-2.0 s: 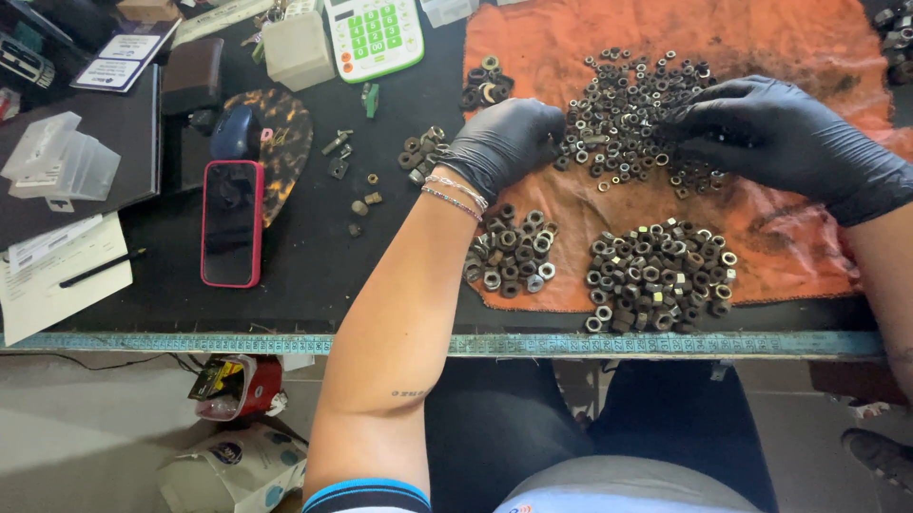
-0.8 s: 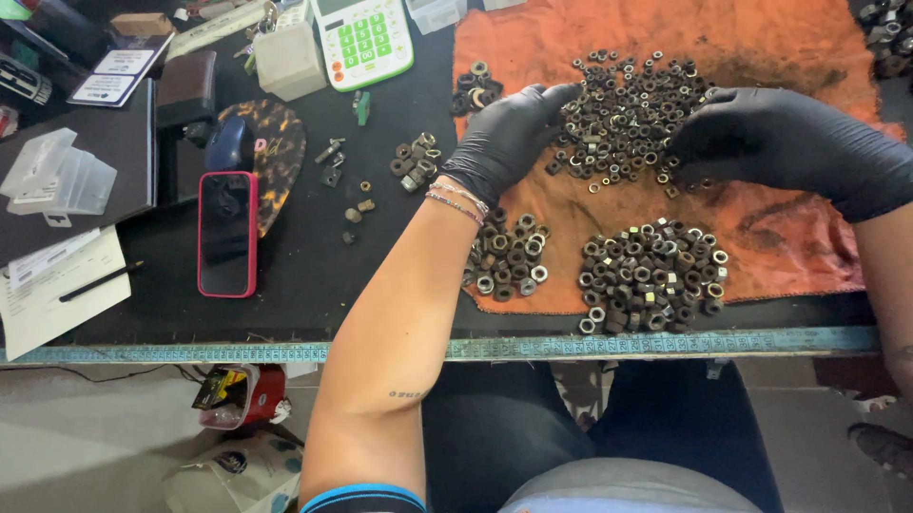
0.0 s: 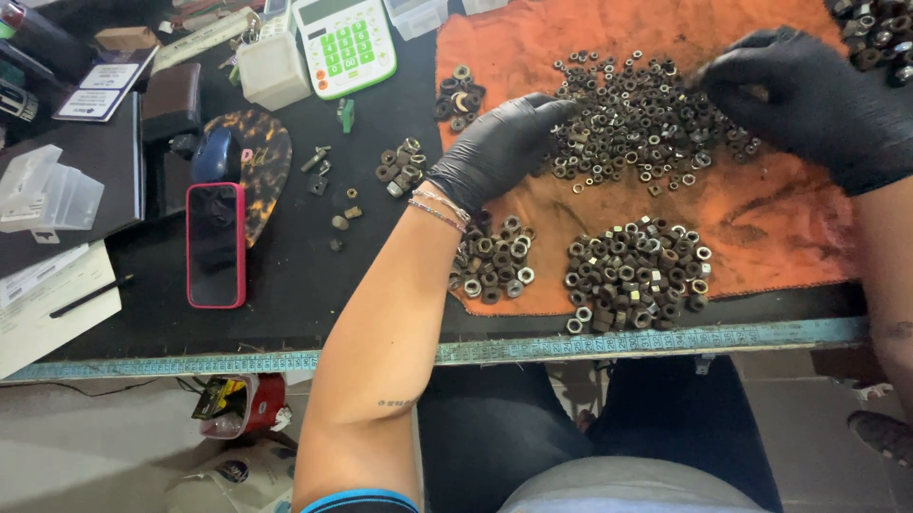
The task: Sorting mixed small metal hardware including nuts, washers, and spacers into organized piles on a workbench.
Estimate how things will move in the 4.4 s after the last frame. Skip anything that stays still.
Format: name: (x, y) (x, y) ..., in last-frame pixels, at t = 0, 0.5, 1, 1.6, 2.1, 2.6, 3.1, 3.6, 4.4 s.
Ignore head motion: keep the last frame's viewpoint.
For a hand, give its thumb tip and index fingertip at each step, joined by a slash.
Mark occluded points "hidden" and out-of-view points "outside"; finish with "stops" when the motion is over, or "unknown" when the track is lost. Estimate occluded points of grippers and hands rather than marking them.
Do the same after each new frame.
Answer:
dark hex nut: hidden hidden hidden hidden (696, 98) (665, 193) (655, 211) stops
left hand: (555, 138)/(584, 109) (552, 150)/(573, 131) (576, 118)/(590, 115) (547, 129)/(584, 108) (532, 132)/(579, 111) (530, 129)/(572, 113) (531, 133)/(570, 115) (521, 134)/(559, 125) (529, 134)/(564, 124)
right hand: (706, 101)/(693, 93) (691, 155)/(676, 146) (733, 74)/(728, 73) (724, 98)/(713, 86) (707, 103)/(709, 95) (687, 200)/(687, 197) (686, 220)/(659, 204) (684, 217)/(657, 200) (677, 220)/(662, 207)

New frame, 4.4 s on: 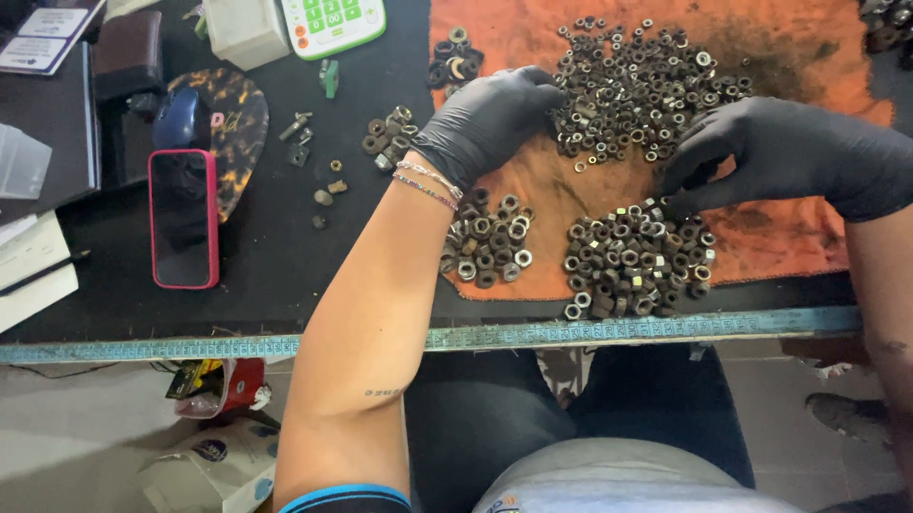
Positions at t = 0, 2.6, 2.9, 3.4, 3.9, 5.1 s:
dark hex nut: (662, 200) (831, 174) (836, 171) (870, 184) outside hidden
left hand: (529, 112)/(566, 102) (531, 114)/(547, 100) (530, 119)/(544, 106) (524, 126)/(538, 104) (526, 134)/(543, 107) (526, 128)/(535, 110)
right hand: (681, 209)/(665, 195) outside (826, 193)/(832, 159) (853, 204)/(861, 188) outside (861, 269)/(859, 241)

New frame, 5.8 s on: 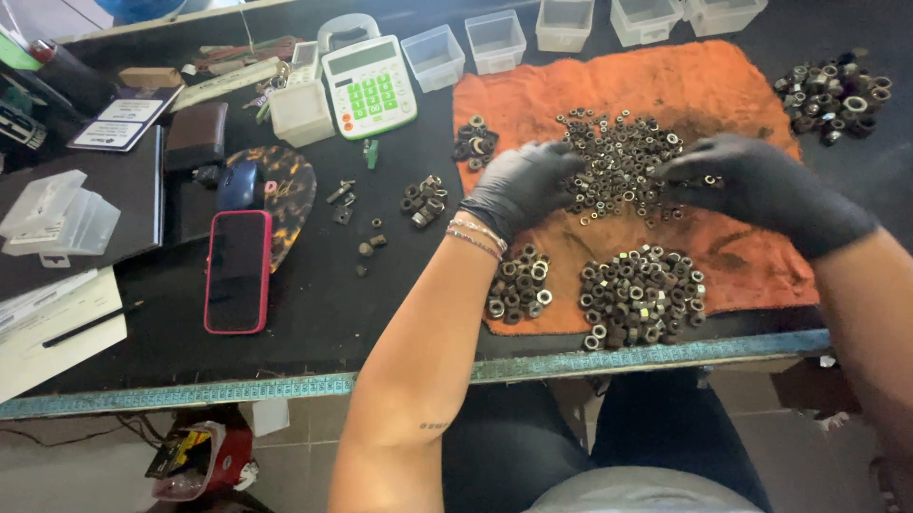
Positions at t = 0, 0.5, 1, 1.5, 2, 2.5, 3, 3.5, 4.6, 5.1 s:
small steel hex nut: hidden hidden hidden (649, 171) (627, 186) (655, 253) (648, 239) (646, 241) (651, 242) (651, 249)
left hand: (570, 202)/(576, 170) (568, 205)/(571, 195) (562, 201)/(563, 201) (558, 202)/(564, 190) (557, 198)/(562, 193) stops
right hand: (671, 204)/(654, 186) (664, 199)/(648, 180) (662, 190)/(658, 178) (670, 179)/(671, 172) (658, 218)/(636, 194) (675, 259)/(651, 248) (671, 242)/(652, 234) (665, 249)/(646, 243) stops

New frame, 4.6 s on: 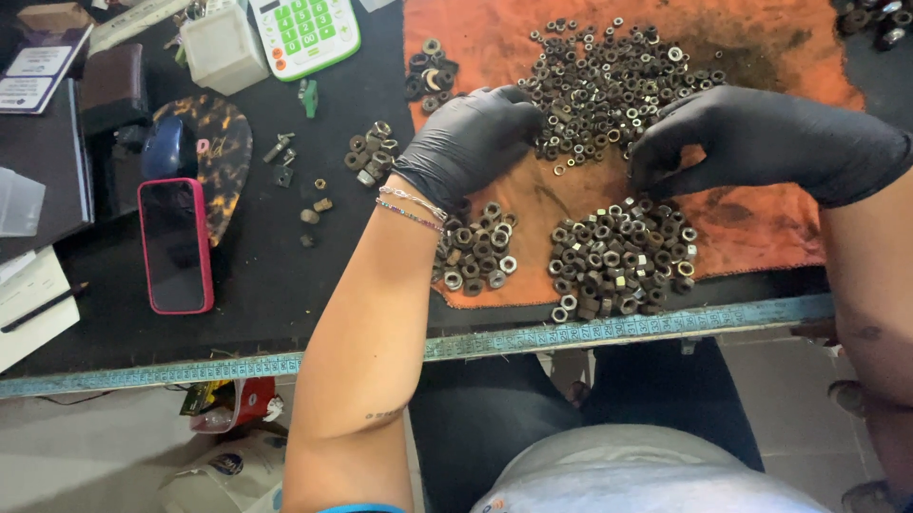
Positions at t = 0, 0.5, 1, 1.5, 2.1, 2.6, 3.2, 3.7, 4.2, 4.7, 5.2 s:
small metal nut: hidden hidden hidden hidden (600, 114) (615, 99) (677, 51) outside hidden hidden hidden
left hand: (519, 138)/(533, 137) (523, 136)/(536, 136) (522, 135)/(533, 134) (522, 133)/(531, 134) (543, 158)/(568, 129) (538, 155)/(560, 128) (548, 148)/(549, 152) (545, 149)/(565, 130) (557, 148)/(562, 138) (547, 148)/(563, 131) (546, 141)/(557, 137)
right hand: (654, 197)/(636, 190) (661, 202)/(637, 196) (662, 196)/(629, 186) (667, 180)/(640, 169) (615, 126)/(603, 113) (647, 112)/(637, 98) (692, 68)/(679, 58) outside outside (695, 100)/(681, 74) (635, 99)/(618, 79)

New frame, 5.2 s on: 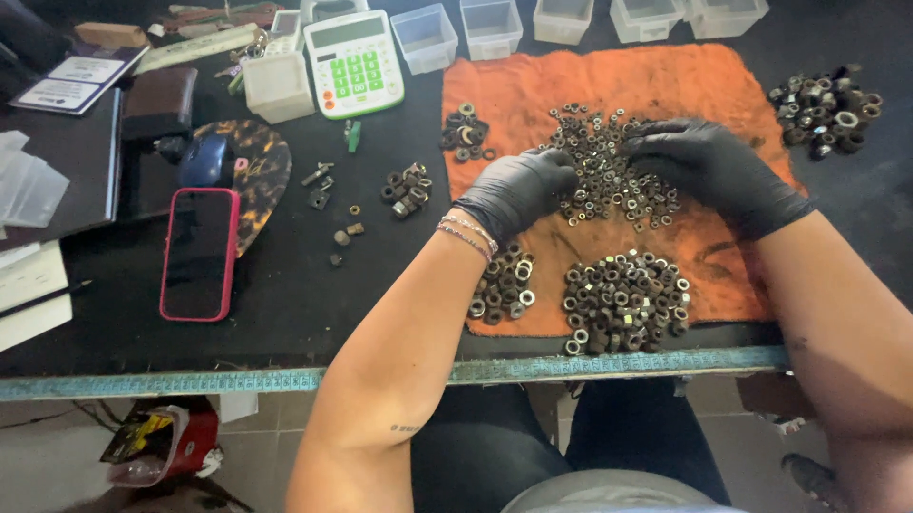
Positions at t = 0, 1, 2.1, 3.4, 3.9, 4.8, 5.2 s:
left hand: (556, 198)/(567, 195) (525, 174)/(538, 155) (565, 205)/(582, 197) (557, 185)/(576, 179) (568, 183)/(585, 171) (575, 163)/(585, 148) (582, 167)/(591, 156)
right hand: (638, 170)/(625, 153) (646, 164)/(644, 150) (641, 185)/(627, 169) (675, 158)/(674, 149) (650, 169)/(652, 159) (639, 184)/(628, 172) (621, 179)/(620, 171)

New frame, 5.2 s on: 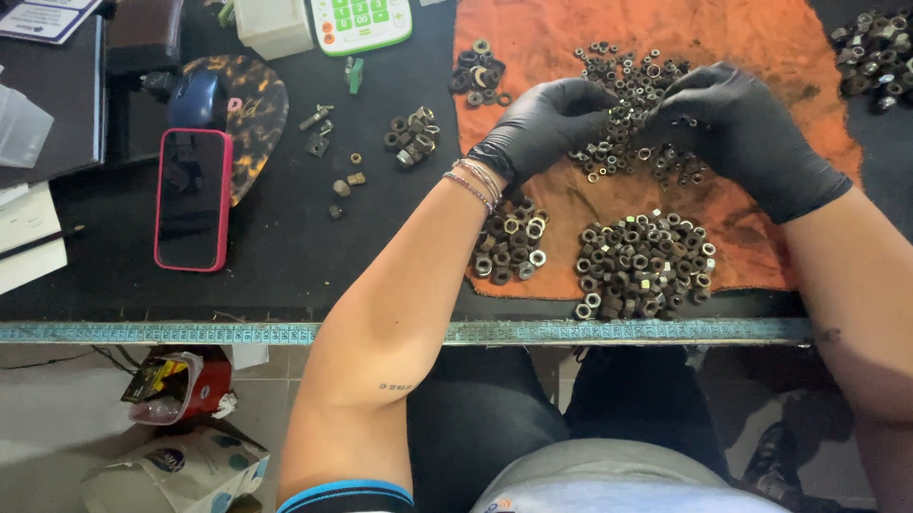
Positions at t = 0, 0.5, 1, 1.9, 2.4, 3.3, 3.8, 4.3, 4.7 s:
handful of small nuts: (616, 111) (622, 105) (601, 83) (599, 84) (603, 97) (625, 130) (625, 138) (632, 146) (610, 133)
left hand: (607, 118)/(618, 106) (617, 102)/(633, 88) (594, 79)/(605, 61) (588, 76)/(602, 55) (597, 88)/(611, 68) (616, 77)/(648, 98) (621, 82)/(651, 105) (626, 108)/(644, 122) (603, 94)/(627, 103)
right hand: (650, 134)/(650, 125) (670, 119)/(671, 105) (674, 133)/(662, 124) (657, 136)/(658, 117) (678, 140)/(670, 130) (640, 136)/(647, 120) (640, 154)/(634, 123) (666, 169)/(659, 154) (661, 253)/(641, 263)

